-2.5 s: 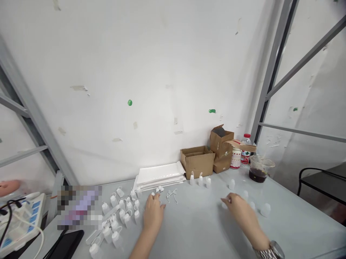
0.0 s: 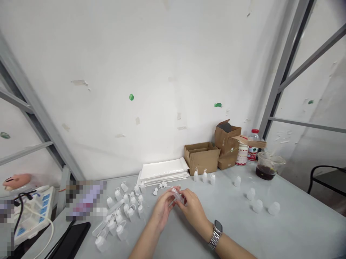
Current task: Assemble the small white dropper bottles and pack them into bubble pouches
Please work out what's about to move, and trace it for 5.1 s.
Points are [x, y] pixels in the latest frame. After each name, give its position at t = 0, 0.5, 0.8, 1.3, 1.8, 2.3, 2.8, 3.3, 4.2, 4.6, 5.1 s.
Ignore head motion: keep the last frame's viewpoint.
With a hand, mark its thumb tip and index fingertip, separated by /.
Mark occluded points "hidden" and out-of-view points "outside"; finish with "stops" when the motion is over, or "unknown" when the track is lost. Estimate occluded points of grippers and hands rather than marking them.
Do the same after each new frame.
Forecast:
right hand: [178, 200]/[176, 195] [180, 199]/[176, 194] [177, 197]/[177, 195] [176, 194]/[175, 201] [178, 195]/[178, 203] [180, 193]/[179, 199] [179, 193]/[179, 201] [179, 190]/[179, 203] [179, 193]/[179, 202] [177, 200]/[176, 198] [178, 194]/[174, 199]

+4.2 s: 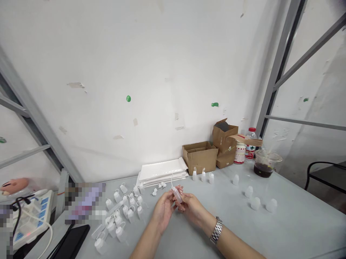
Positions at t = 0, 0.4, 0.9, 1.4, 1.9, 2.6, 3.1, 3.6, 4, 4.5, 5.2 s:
left hand: [173, 192]/[180, 186] [174, 192]/[180, 186] [172, 186]/[177, 185] [173, 189]/[176, 189] [172, 188]/[178, 185] [158, 193]/[159, 185] [154, 199]/[159, 195] [163, 197]/[165, 188] [167, 193]/[169, 190] [171, 187]/[171, 184] [169, 188]/[169, 186]
right hand: [178, 193]/[178, 202] [176, 200]/[175, 198] [177, 194]/[173, 199] [177, 197]/[175, 203] [178, 194]/[174, 200] [181, 189]/[176, 194] [180, 189]/[175, 195] [181, 188]/[176, 193] [180, 189]/[177, 196] [177, 193]/[179, 190] [178, 197]/[175, 192]

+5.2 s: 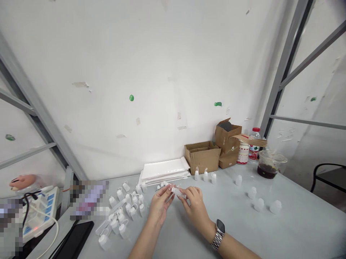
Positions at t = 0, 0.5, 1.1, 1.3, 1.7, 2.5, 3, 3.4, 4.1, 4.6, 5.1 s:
white needle-tip cap: [174, 189] [174, 191] [175, 191] [175, 190] [174, 191] [174, 189] [177, 184] [178, 184] [178, 182] [173, 189] [173, 190]
thin white tethered tip cover: [172, 188] [174, 188] [174, 188] [176, 187] [176, 187] [177, 188] [179, 192] [178, 189] [173, 183] [168, 190] [167, 191]
left hand: [171, 187]/[171, 185] [173, 187]/[173, 182] [174, 188]/[173, 184] [175, 189]/[174, 182] [172, 187]/[171, 183] [173, 187]/[170, 183] [178, 190]/[179, 191] [176, 190]/[178, 195] [165, 183]/[168, 181] [167, 185]/[170, 182] [167, 185]/[171, 183]
right hand: [180, 197]/[177, 191] [182, 188]/[179, 202] [180, 193]/[180, 196] [181, 189]/[179, 202] [176, 196]/[180, 197] [179, 191]/[178, 198] [183, 186]/[181, 196] [185, 185]/[186, 194] [184, 185]/[185, 191] [180, 191]/[182, 197] [179, 192]/[182, 198]

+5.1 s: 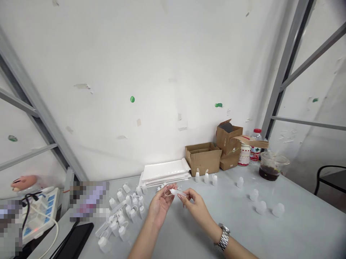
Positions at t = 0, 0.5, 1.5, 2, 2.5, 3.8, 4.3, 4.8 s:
small white dropper bottle: [180, 194] [181, 195] [195, 183] stops
small white dropper bottle: [261, 207] [261, 207] [261, 207] [261, 207] hidden [188, 192] [177, 198] [179, 198]
white needle-tip cap: [174, 191] [175, 193] [195, 179] stops
white needle-tip cap: hidden hidden hidden hidden hidden [165, 191] [174, 193] [175, 191]
left hand: [168, 187]/[171, 185] [171, 188]/[175, 188] [168, 187]/[163, 184] [170, 197]/[170, 193] [171, 196]/[174, 196] [168, 186]/[166, 190] [173, 189]/[173, 190] [173, 189]/[167, 182]
right hand: [180, 193]/[182, 200] [181, 194]/[183, 200] [193, 186]/[195, 189] [212, 206]/[208, 201] [261, 200]/[266, 199] [186, 182]/[187, 190] [174, 205]/[175, 205] [175, 202]/[177, 204]

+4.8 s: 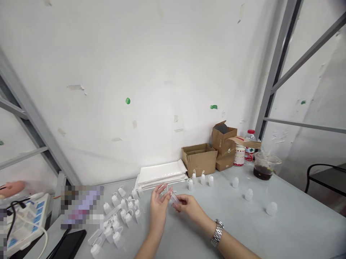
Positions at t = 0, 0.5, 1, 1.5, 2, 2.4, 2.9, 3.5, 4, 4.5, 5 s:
small white dropper bottle: [175, 201] [177, 198] [176, 198] [174, 196] [175, 195] [176, 195] [176, 196] [177, 193] [174, 195] [175, 196] [174, 198]
white needle-tip cap: [171, 194] [173, 194] [172, 194] [171, 193] [171, 191] [173, 191] [172, 191] [173, 186] [171, 189] [171, 190] [171, 192]
left hand: [169, 192]/[163, 185] [171, 192]/[174, 187] stops
right hand: [171, 204]/[173, 206] [177, 202]/[175, 198] [179, 199]/[174, 194] [181, 199]/[174, 191] [181, 197]/[176, 193] [177, 198]/[177, 200] [177, 199]/[175, 197] [175, 194]/[174, 198] [172, 199]/[172, 199] [173, 199]/[173, 201] [174, 198]/[173, 210]

